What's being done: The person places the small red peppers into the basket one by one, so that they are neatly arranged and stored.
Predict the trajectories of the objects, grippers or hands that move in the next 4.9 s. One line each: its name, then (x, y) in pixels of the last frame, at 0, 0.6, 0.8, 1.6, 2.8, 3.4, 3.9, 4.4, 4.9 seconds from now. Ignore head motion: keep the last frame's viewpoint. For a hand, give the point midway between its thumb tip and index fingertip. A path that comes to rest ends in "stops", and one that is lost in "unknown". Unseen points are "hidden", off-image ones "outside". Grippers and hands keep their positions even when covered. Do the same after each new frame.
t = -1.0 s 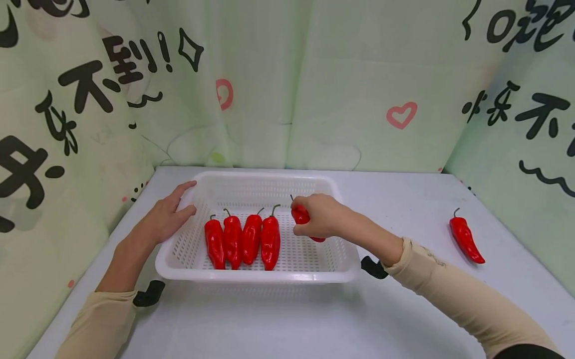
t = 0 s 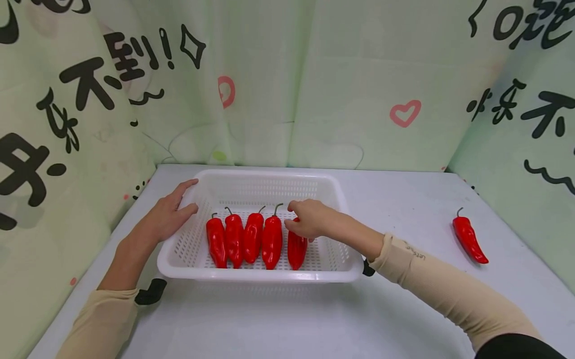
right hand: (295, 218) (297, 217) (301, 216) (326, 201) (399, 172) (472, 168) (485, 183) (478, 196) (472, 209)

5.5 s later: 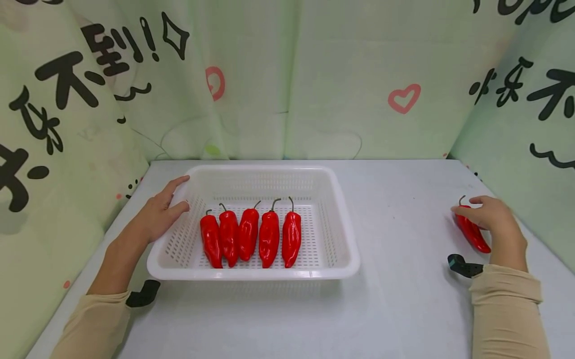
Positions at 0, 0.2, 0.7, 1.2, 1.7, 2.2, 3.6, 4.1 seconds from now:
small red pepper: (469, 227) (468, 228) (465, 228) (463, 222) (463, 211) (455, 199) (400, 199) (371, 207)
right hand: (470, 208) (469, 210) (468, 212) (463, 205) (462, 191) (454, 176) (391, 173) (363, 181)

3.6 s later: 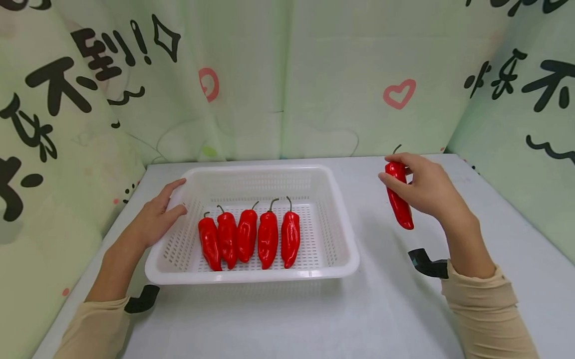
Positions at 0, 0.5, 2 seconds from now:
small red pepper: (398, 195) (369, 204) (303, 224)
right hand: (388, 169) (360, 178) unknown

